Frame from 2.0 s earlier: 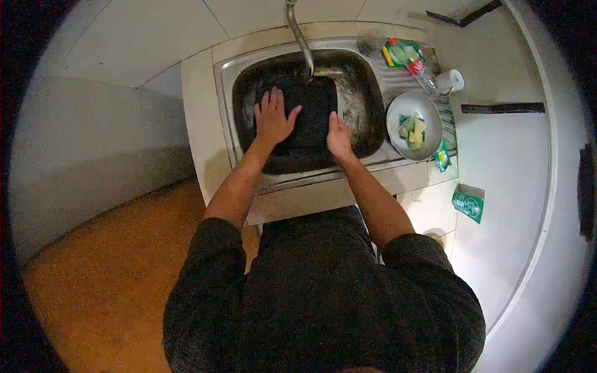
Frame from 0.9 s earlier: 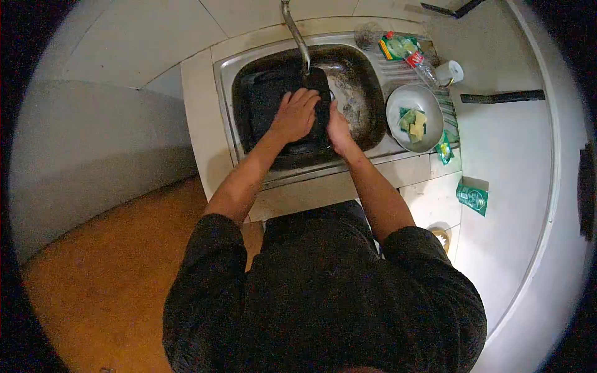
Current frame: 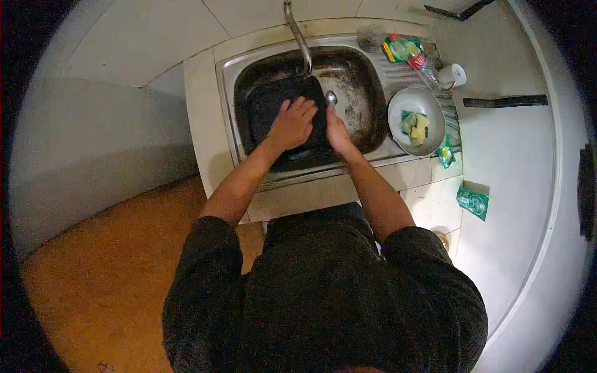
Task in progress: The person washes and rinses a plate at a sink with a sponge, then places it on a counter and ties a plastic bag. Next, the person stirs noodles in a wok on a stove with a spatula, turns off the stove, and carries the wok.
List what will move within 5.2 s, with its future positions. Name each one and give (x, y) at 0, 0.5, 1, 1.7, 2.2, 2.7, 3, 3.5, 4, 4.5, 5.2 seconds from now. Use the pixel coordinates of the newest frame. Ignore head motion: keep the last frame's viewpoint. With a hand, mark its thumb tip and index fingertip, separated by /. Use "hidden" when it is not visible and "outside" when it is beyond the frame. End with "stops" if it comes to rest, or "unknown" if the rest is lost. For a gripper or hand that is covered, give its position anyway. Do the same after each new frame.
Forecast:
black square plate: (285, 118) (283, 119) (279, 120) (283, 119) (283, 115) (294, 117) (294, 117) (259, 118) (266, 120) (313, 91) (301, 104)
left hand: (310, 124)/(313, 108) (304, 116)/(305, 100) (305, 122)/(310, 105) (306, 119)/(309, 103) (308, 132)/(315, 119) (263, 125)/(255, 119) (261, 120)/(257, 120) (231, 128)/(229, 122) (236, 130)/(236, 126) (294, 102)/(287, 100) (273, 107)/(266, 111)
right hand: (330, 108)/(324, 117) (326, 104)/(321, 120) (318, 106)/(317, 117) (327, 101)/(317, 116) (325, 98)/(321, 109) (326, 108)/(328, 106) (323, 117)/(324, 109) (292, 104)/(302, 96) (293, 91)/(301, 78) (344, 85)/(351, 69) (291, 94)/(302, 71)

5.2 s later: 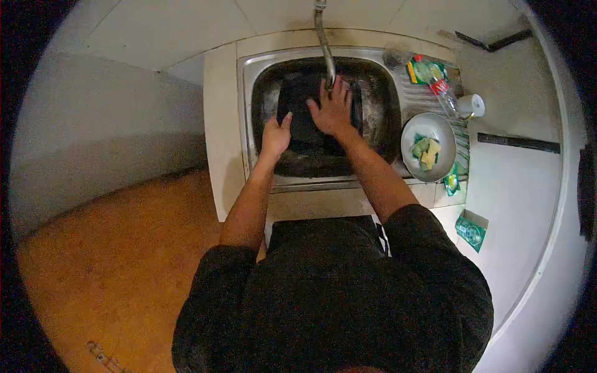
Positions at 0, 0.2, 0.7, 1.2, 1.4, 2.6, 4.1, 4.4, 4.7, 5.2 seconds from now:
black square plate: (318, 114) (300, 116) (293, 127) (274, 137) (268, 133) (51, 72) (209, 179) (237, 252) (229, 251) (293, 272)
left hand: (290, 113)/(282, 116) (268, 119)/(264, 125) (260, 135)/(259, 137) (245, 151)/(248, 149) (239, 147)/(242, 150) (50, 129)/(53, 123) (143, 180)/(135, 178) (150, 230)/(145, 231) (133, 228)/(113, 244) (168, 262)/(165, 286)
right hand: (310, 103)/(324, 80) (295, 121)/(295, 97) outside outside outside (341, 77)/(332, 81) (346, 187)/(306, 166) (356, 247)/(329, 263) (391, 245)/(360, 252) (432, 241)/(437, 251)

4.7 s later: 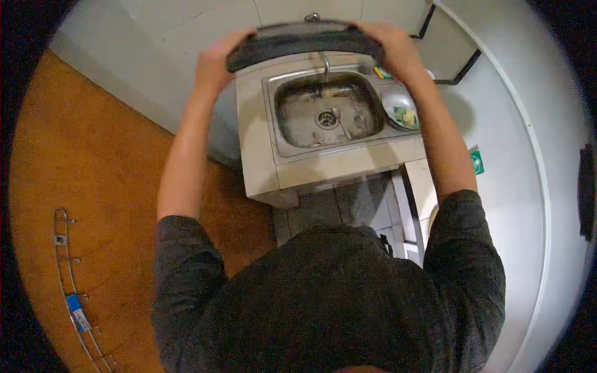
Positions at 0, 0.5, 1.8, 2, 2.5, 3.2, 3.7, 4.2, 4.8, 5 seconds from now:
black square plate: (306, 41) (333, 46) (328, 93) (332, 75) (327, 91) (345, 72) (397, 95) (447, 202) outside outside
left hand: (243, 52)/(253, 28) (266, 55)/(281, 32) (275, 115)/(282, 96) (273, 89)/(285, 67) (274, 104)/(280, 87) (275, 75)/(293, 49) (365, 90)/(353, 90) (448, 174)/(439, 175) outside outside
right hand: (368, 46)/(349, 24) (390, 53)/(378, 30) (371, 94)/(359, 79) (380, 81)/(368, 61) (372, 88)/(361, 73) (395, 76)/(391, 53) (431, 108)/(434, 106) (417, 266)/(420, 264) outside outside

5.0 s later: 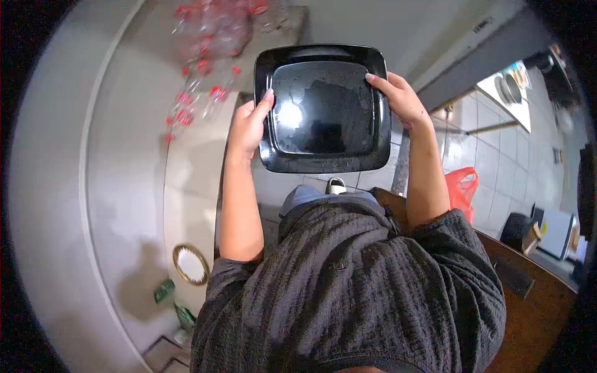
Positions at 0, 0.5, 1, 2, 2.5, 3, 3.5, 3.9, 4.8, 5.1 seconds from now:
black square plate: (322, 108) (430, 88) (573, 232) (546, 200) (560, 208) (554, 185) (577, 180) hidden (577, 185) hidden
left hand: (270, 94)/(279, 106) (414, 54)/(403, 64) (481, 111)/(477, 111) (545, 191)/(539, 187) (563, 197)/(560, 194) (559, 175)/(553, 173) (575, 171)/(572, 169) unknown
right hand: (368, 77)/(363, 80) (464, 96)/(460, 98) (566, 231)/(567, 240) (549, 205)/(552, 203) (562, 220)/(558, 220) (559, 195)/(554, 198) (577, 190)/(574, 192) unknown

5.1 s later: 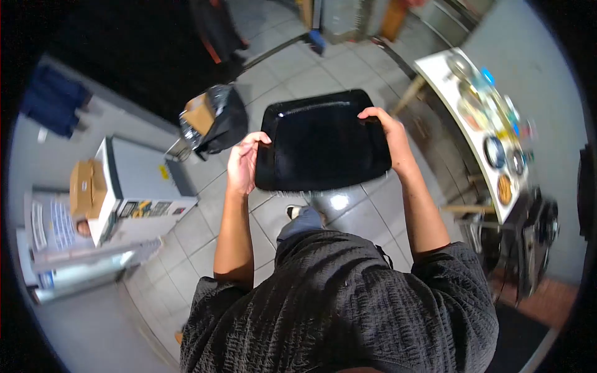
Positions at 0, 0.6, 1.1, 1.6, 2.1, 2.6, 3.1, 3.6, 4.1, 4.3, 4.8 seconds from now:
black square plate: (322, 142) (504, 273) (527, 266) (541, 251) (545, 232) (550, 211) (551, 202) (550, 206) (548, 211) stops
metal slotted spatula: hidden (549, 253) (549, 253) (549, 253) (552, 250) (565, 241) (565, 231) (566, 230) (565, 232) (564, 237) (560, 234)
left hand: (259, 145)/(265, 139) (503, 257)/(508, 238) (531, 249)/(530, 248) (545, 239)/(545, 238) (549, 230)/(546, 224) (553, 203)/(551, 201) (554, 197)/(551, 192) (554, 204)/(551, 199) (553, 212)/(547, 204) stops
right hand: (362, 136)/(364, 119) (505, 304)/(508, 294) (466, 313)/(467, 312) (523, 284)/(521, 285) (549, 257)/(550, 260) (565, 245)/(565, 248) (567, 234)/(566, 233) (567, 236)/(567, 237) (566, 235)/(565, 236) (567, 235)/(567, 236) (562, 238)/(561, 240)

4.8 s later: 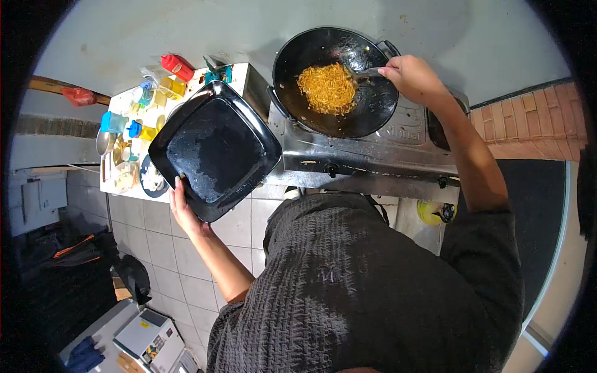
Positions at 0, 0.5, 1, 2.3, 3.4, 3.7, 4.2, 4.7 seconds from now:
black square plate: (215, 150) (218, 145) (209, 147) (205, 115) (212, 118) (212, 121) (225, 162) (226, 255)
metal slotted spatula: (366, 73) (368, 48) (373, 45) (337, 88) (361, 72) (377, 77) (379, 135) (374, 170)
left hand: (177, 182)/(177, 174) (179, 173)/(179, 166) (172, 175)/(174, 167) (165, 136)/(172, 129) (171, 137)/(177, 131) (171, 141)/(177, 134) (188, 198)/(189, 186) (210, 295)/(209, 287)
right hand: (381, 71)/(392, 75) (382, 46)/(392, 47) (384, 40)/(392, 39) (362, 104)/(370, 101) (386, 73)/(393, 75) (402, 107)/(404, 96) (393, 166)/(401, 143) (377, 187)/(376, 167)

